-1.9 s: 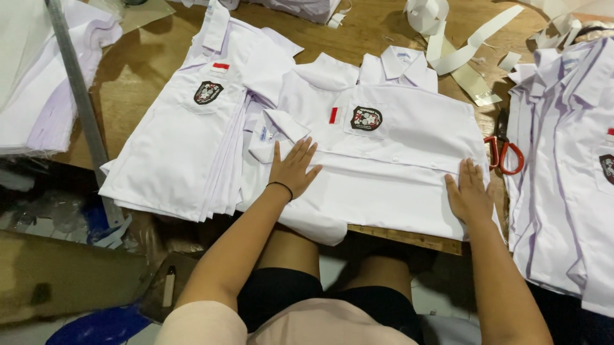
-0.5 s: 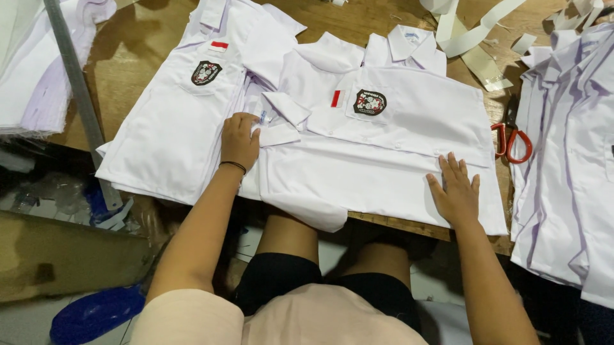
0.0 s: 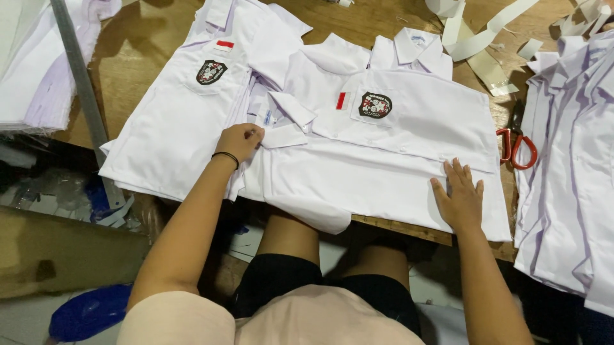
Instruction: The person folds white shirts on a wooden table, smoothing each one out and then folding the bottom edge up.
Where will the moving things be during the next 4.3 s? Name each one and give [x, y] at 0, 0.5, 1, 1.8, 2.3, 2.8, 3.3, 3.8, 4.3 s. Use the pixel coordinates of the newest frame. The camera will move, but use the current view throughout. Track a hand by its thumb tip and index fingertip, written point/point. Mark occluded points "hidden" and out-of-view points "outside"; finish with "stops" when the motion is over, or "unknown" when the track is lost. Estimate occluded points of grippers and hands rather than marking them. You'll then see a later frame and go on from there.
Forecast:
left hand: [262, 134]/[263, 134] [262, 135]/[258, 137] [254, 133]/[253, 119] [269, 95]/[260, 101] [271, 90]/[263, 95] [264, 90]/[260, 92] [268, 97]/[265, 86] [306, 140]/[299, 121] [336, 169]/[334, 144]
right hand: [432, 178]/[445, 165] [433, 178]/[445, 165] [430, 177]/[441, 164] [432, 177]/[442, 164] [432, 177]/[443, 164] [433, 178]/[443, 165] [434, 178]/[443, 165] [438, 185]/[448, 171] [449, 189]/[469, 175]

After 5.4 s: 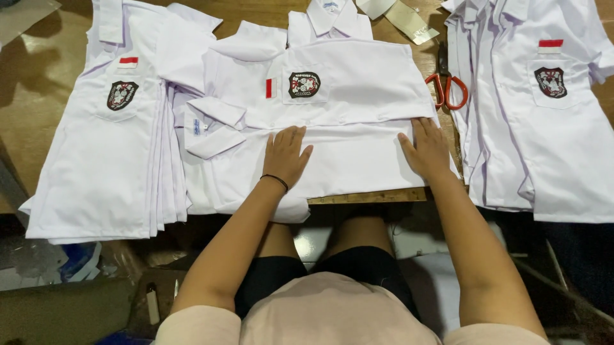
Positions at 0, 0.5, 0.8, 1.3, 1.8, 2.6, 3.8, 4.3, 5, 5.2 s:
white short-sleeved school shirt with badge: [315, 125] [315, 125] [315, 125] [315, 125] [314, 124] [312, 175] [324, 145] [330, 138] stops
left hand: [311, 146]/[304, 131] [299, 156]/[288, 133] [276, 163]/[269, 143] [220, 220]/[208, 210] [228, 208]/[231, 199] outside [295, 126]/[288, 109] [257, 111]/[243, 102] [253, 109]/[242, 100] [248, 109]/[241, 101]
right hand: [400, 135]/[414, 121] [399, 135]/[416, 120] [407, 137]/[421, 122] [425, 189]/[427, 168] [457, 165]/[451, 163] outside [347, 128]/[353, 111] [400, 116]/[409, 103] stops

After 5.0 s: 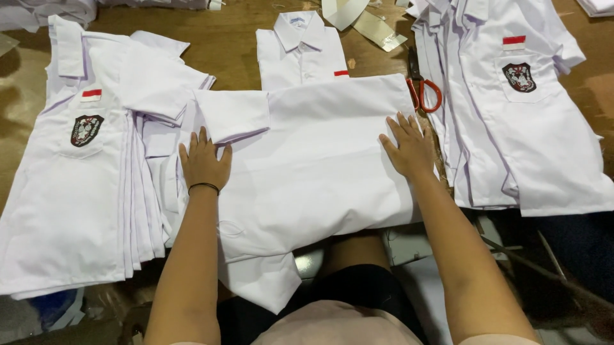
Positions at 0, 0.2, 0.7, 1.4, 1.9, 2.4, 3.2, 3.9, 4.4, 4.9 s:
left hand: [228, 145]/[216, 136] [223, 146]/[215, 137] [218, 147]/[212, 139] [220, 148]/[217, 140] [219, 150]/[215, 142] stops
right hand: [381, 134]/[388, 121] [381, 134]/[388, 122] [382, 135]/[389, 123] [355, 152]/[358, 135] [371, 147]/[375, 132] [389, 140]/[395, 125] [384, 148]/[388, 131] [370, 160]/[370, 139] [382, 151]/[384, 136] [365, 156]/[370, 138]

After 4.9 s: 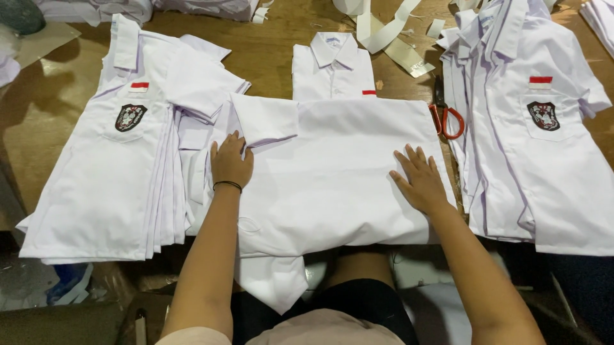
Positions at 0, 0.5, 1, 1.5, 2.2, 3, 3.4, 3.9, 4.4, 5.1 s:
left hand: [248, 148]/[245, 140] [247, 149]/[245, 140] [247, 149]/[245, 141] [248, 149]/[245, 141] [247, 149]/[245, 140] [248, 149]/[245, 141] [248, 149]/[245, 141] [248, 149]/[245, 140] [249, 148]/[246, 140] [316, 185]/[315, 168]
right hand: [391, 171]/[396, 155] [401, 169]/[407, 154] [402, 168]/[407, 156] [403, 169]/[408, 156] [402, 169]/[408, 157] [403, 169]/[408, 156] [403, 170]/[408, 157] [402, 169]/[408, 157] [403, 168]/[409, 156] [347, 187]/[349, 165]

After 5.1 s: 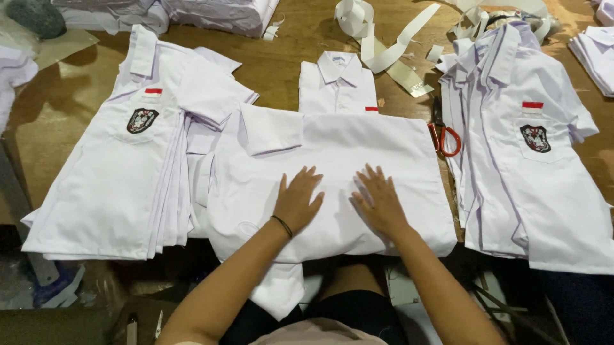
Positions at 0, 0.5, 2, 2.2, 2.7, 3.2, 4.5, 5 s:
white short-sleeved school shirt with badge: [329, 185] [329, 185] [330, 192] [332, 187] [323, 162] [320, 161] stops
left hand: [323, 192]/[322, 177] [318, 203]/[311, 182] [233, 141]/[226, 136] [225, 125]/[223, 127] [223, 110]/[205, 86] [320, 198]/[313, 177] [300, 206]/[293, 183] [210, 238]/[224, 219]
right hand: [352, 195]/[355, 175] [355, 205]/[360, 185] [439, 158]/[439, 162] [446, 147]/[444, 143] [427, 130]/[436, 121] [341, 194]/[345, 175] [337, 207]/[338, 185] [415, 222]/[415, 200]

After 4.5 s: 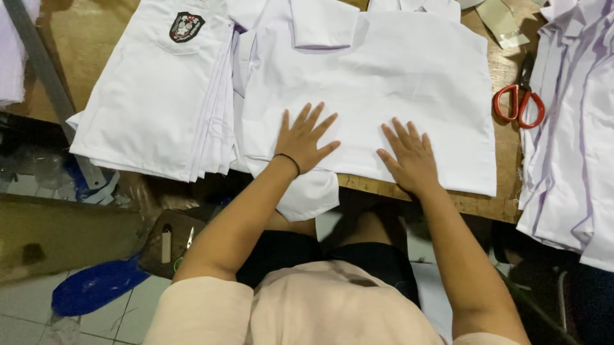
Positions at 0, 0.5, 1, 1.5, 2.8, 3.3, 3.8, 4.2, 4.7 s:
white short-sleeved school shirt with badge: [366, 98] [365, 97] [363, 99] [364, 104] [370, 78] [364, 77] [365, 73] [368, 71] [359, 99]
left hand: [338, 143]/[335, 116] [241, 159]/[257, 141] [280, 199]/[265, 187] [272, 203]/[276, 192] [277, 54]/[266, 75] [278, 51]/[269, 69] [245, 102]/[236, 93] [238, 97]/[236, 102] [227, 133]/[222, 142]
right hand: [378, 150]/[383, 127] [459, 182]/[464, 158] [393, 194]/[393, 181] [330, 186]/[322, 175] [491, 134]/[493, 136] [484, 123]/[489, 128] [489, 130]/[487, 139] [494, 136]/[491, 147] [491, 170]/[493, 184]

